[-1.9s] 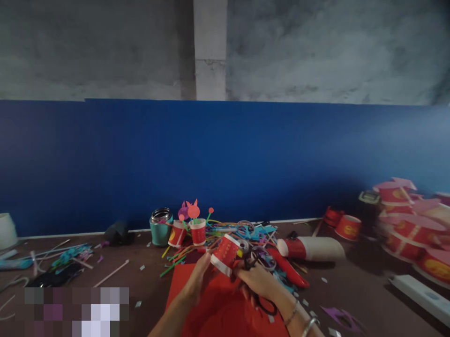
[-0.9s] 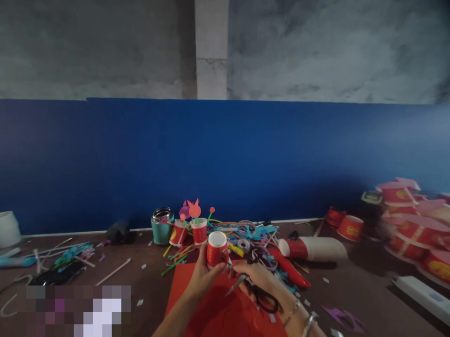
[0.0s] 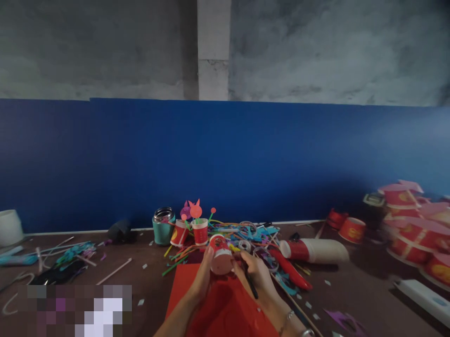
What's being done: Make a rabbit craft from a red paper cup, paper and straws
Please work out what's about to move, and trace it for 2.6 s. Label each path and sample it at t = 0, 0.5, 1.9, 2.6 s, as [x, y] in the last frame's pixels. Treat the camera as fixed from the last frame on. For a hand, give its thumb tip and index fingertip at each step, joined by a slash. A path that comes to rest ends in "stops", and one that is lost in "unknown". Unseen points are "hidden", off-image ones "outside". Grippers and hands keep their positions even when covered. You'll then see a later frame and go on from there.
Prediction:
red paper cup: [220, 256] [223, 257] [210, 251] [209, 250]
black-handled scissors: [248, 277] [256, 265] [232, 290] hidden
left hand: [211, 247]/[221, 243] [227, 264]/[218, 247] [205, 244]/[225, 256] [204, 243]/[226, 253]
right hand: [235, 260]/[235, 264] [239, 251]/[240, 257] [222, 273]/[218, 279] unknown

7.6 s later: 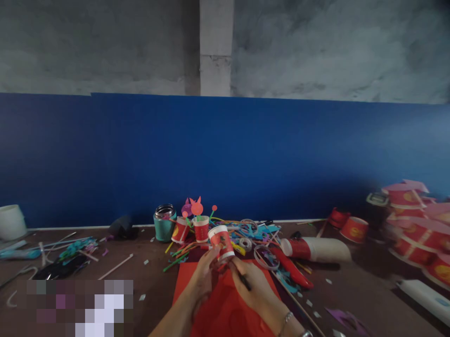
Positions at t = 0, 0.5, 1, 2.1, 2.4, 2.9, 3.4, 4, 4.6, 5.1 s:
red paper cup: [221, 244] [217, 249] [217, 252] [215, 252] [213, 253] [216, 249] [213, 252] stops
black-handled scissors: [245, 285] [251, 287] [239, 279] [237, 279] [237, 275] [244, 287] [243, 289] [245, 293] [238, 289] [239, 291]
left hand: [220, 246]/[226, 250] [220, 246]/[225, 250] [221, 246]/[224, 255] [215, 243]/[221, 251] [215, 244]/[218, 249] [215, 242]/[223, 248] [215, 243]/[219, 253] [210, 241]/[214, 242] [204, 240]/[215, 242] [211, 241]/[216, 241]

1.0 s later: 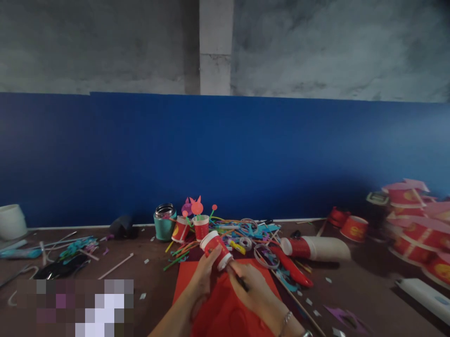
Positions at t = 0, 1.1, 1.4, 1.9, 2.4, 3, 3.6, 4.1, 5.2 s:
black-handled scissors: [238, 278] [237, 278] [237, 274] [244, 285] [243, 288] [245, 291] [238, 288] [238, 289] [233, 286]
left hand: [221, 245]/[224, 254] [215, 242]/[221, 250] [215, 243]/[218, 248] [215, 241]/[222, 247] [215, 242]/[219, 253] [210, 240]/[214, 241] [204, 239]/[215, 241] [211, 240]/[216, 240] [207, 239]/[219, 241]
right hand: [228, 269]/[227, 278] [224, 266]/[222, 274] [222, 267]/[222, 280] [226, 261]/[221, 275] [225, 264]/[218, 277] [225, 262]/[221, 270] [223, 260]/[214, 273] [220, 264]/[218, 277] [222, 270]/[224, 285]

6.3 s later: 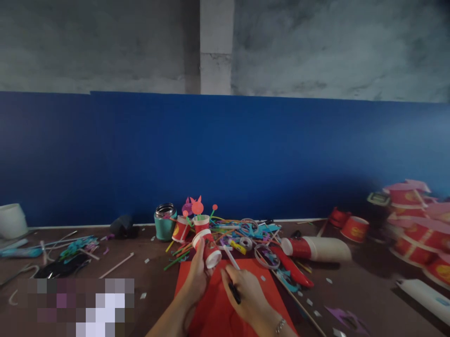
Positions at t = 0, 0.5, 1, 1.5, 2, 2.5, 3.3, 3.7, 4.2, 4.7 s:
red paper cup: [208, 249] [213, 248] [220, 253] [222, 256] [221, 253] [220, 253] [219, 252] [220, 253] [227, 259] [233, 266]
black-handled scissors: [233, 287] [248, 273] [250, 269] stops
left hand: [206, 238]/[213, 240] [223, 252]/[213, 238] [225, 261]/[213, 241] [223, 260]/[216, 242] [219, 263]/[213, 243] [221, 261]/[213, 241] [223, 259]/[213, 240] [225, 264]/[212, 240] [233, 272]/[228, 248] [237, 280]/[235, 254]
right hand: [226, 271]/[226, 283] [256, 271]/[250, 248] [255, 265]/[243, 255] [231, 248]/[228, 250] [230, 240]/[227, 251] [227, 243]/[226, 247] [228, 248]/[226, 246] [233, 248]/[234, 254] [235, 250]/[225, 241] [231, 249]/[230, 252]

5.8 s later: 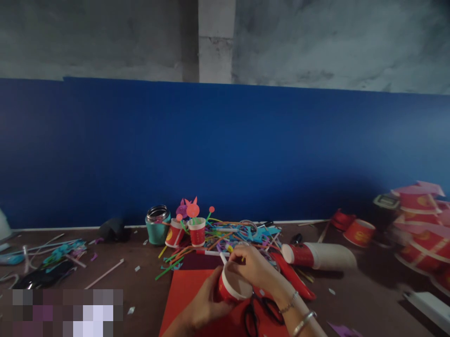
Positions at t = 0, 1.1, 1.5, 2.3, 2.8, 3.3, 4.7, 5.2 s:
red paper cup: [233, 284] [207, 268] [199, 264] [196, 258] stops
pale pink straw: [224, 259] [224, 259] [224, 259] [224, 259] [234, 279] [228, 270] hidden [226, 262]
right hand: [229, 264]/[230, 268] [230, 252]/[224, 244] [233, 238]/[231, 242] [254, 248]/[250, 251] [257, 261]/[259, 271] [236, 239]/[233, 239] [239, 258]/[246, 271] [242, 258]/[253, 272]

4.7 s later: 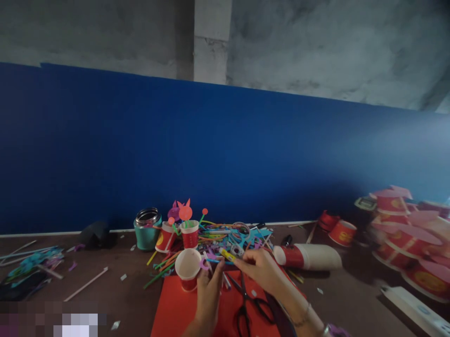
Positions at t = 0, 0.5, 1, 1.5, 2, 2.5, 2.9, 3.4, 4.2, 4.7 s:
pale pink straw: hidden [221, 269] [218, 263] [216, 258] stops
blue straw: hidden [247, 289] [245, 282] [241, 295] [238, 289] [229, 268] [225, 264] [226, 263] stops
right hand: [233, 262]/[239, 275] [236, 261]/[247, 276] [235, 262]/[239, 274] [234, 272]/[237, 284] [231, 269]/[236, 284] [234, 271]/[238, 286] [229, 270]/[232, 287] [234, 270]/[236, 285] [230, 267]/[229, 283] [235, 268]/[235, 281]

